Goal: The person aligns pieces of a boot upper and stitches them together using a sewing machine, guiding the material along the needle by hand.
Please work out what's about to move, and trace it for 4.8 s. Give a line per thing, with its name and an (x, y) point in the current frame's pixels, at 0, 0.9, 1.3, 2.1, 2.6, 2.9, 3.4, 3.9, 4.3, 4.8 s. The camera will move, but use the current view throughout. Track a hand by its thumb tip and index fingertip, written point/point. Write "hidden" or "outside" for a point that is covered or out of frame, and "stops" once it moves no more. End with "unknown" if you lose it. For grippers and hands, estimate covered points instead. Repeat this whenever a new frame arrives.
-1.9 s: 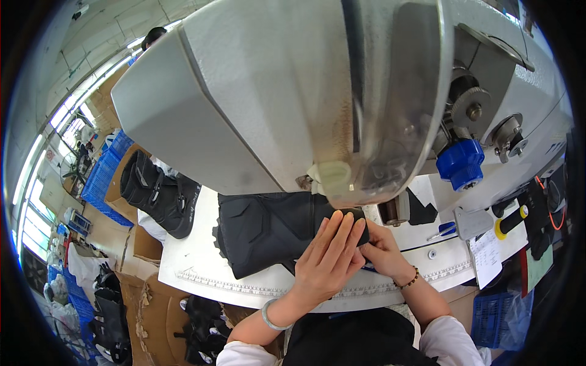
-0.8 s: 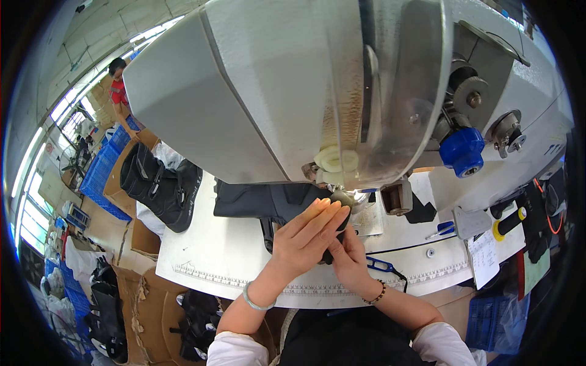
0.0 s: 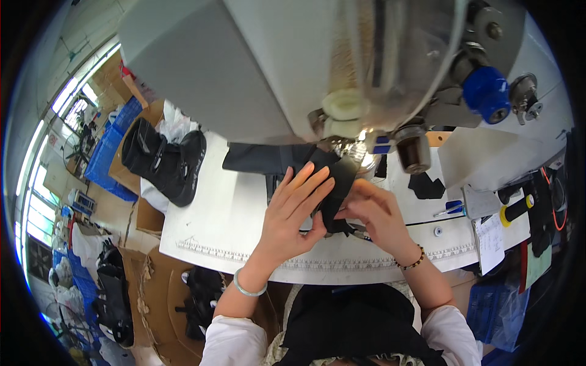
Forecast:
left hand: (312, 212)/(330, 186) (344, 199)/(350, 177) (346, 208)/(353, 180) (341, 190)/(347, 175) (331, 186)/(339, 174) (330, 184)/(340, 174) (325, 178)/(338, 167) (306, 178)/(324, 162) (305, 178)/(324, 161) (310, 200)/(335, 168)
right hand: (348, 203)/(339, 193) (336, 214)/(335, 198) (360, 222)/(347, 209) (384, 155)/(376, 145) (386, 164)/(374, 150) (379, 164)/(380, 148) (386, 165)/(375, 147) (386, 160)/(378, 149) (382, 159)/(378, 153) (375, 146)/(374, 157)

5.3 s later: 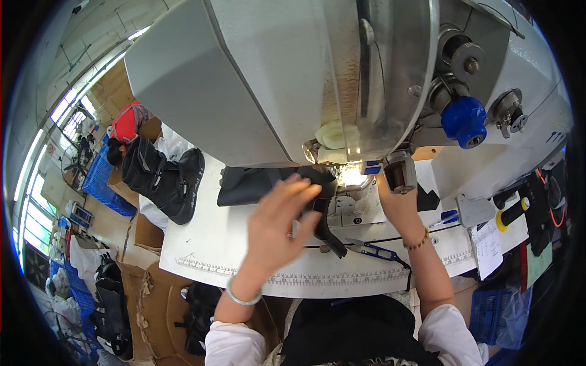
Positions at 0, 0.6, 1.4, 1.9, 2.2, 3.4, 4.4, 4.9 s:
black boot upper with straps: (270, 183) (272, 215) (279, 193) (270, 203) (276, 196) (269, 197) (267, 199) (278, 208)
left hand: (309, 211)/(314, 189) (208, 224)/(196, 234) (318, 222)/(314, 196) (322, 220)/(330, 202) (320, 206)/(329, 190) (323, 209)/(333, 192) (317, 192)/(313, 179) (318, 179)/(309, 156)
right hand: (381, 166)/(379, 162) (336, 205)/(329, 208) (330, 221)/(327, 213) (333, 224)/(327, 213) (330, 222)/(327, 213) (335, 221)/(330, 213) (334, 207)/(329, 211) (333, 202)/(329, 212)

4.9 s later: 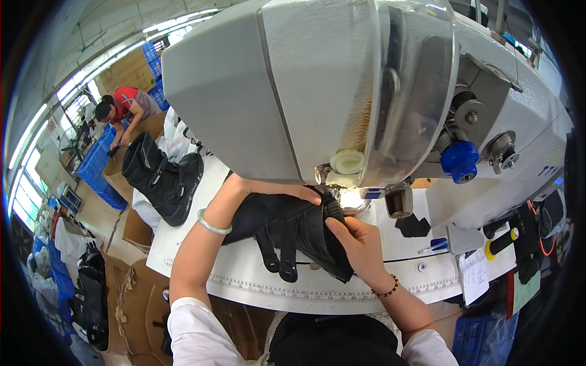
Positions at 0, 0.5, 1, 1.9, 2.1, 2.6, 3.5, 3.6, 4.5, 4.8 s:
black boot upper with straps: (279, 221) (283, 244) (282, 243) (318, 270) (318, 269) (317, 267) (313, 264) (313, 267) (314, 263) (308, 264)
blue-handled thread snips: hidden (364, 276) (364, 276) (364, 276) (364, 276) (402, 276) (411, 272) stops
left hand: (320, 199)/(313, 176) (326, 217)/(318, 190) (320, 211)/(317, 187) (336, 211)/(320, 191) (336, 212)/(324, 190) (339, 210)/(332, 191) (331, 214)/(324, 190) (330, 214)/(323, 191) (322, 192)/(319, 191) (308, 191)/(301, 186)
right hand: (331, 222)/(326, 231) (342, 229)/(342, 230) (352, 224)/(353, 232) (376, 196)/(382, 191) (412, 249)/(417, 245) (409, 286)/(405, 276) (370, 199)/(365, 204) (366, 205)/(368, 210) (365, 209)/(370, 197) (360, 209)/(365, 181)

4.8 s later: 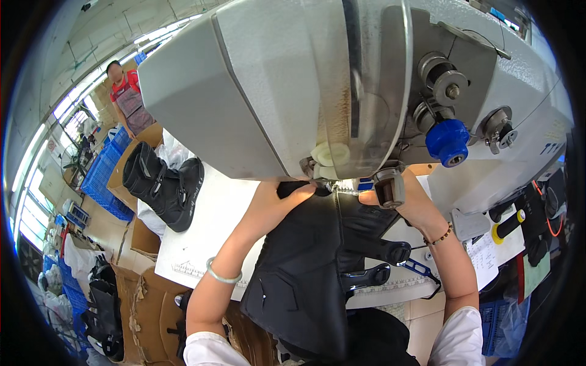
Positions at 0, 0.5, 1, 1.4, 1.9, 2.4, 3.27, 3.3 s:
black boot upper with straps: (313, 258) (307, 251) (307, 255) (303, 252) (292, 249) (272, 236) (286, 229) (287, 228)
left hand: (308, 185)/(302, 180) (280, 320)/(283, 309) (286, 320)/(279, 300) (282, 318)/(273, 294) (248, 300)/(240, 273) (221, 262)/(222, 244) (235, 262)/(232, 240) (235, 263)/(231, 240)
right hand: (362, 199)/(366, 170) (365, 198)/(392, 189) (364, 199)/(387, 191) (364, 195)/(388, 191) (360, 200)/(384, 203) (357, 210)/(378, 214) (378, 194)/(373, 193) (379, 192)/(374, 192)

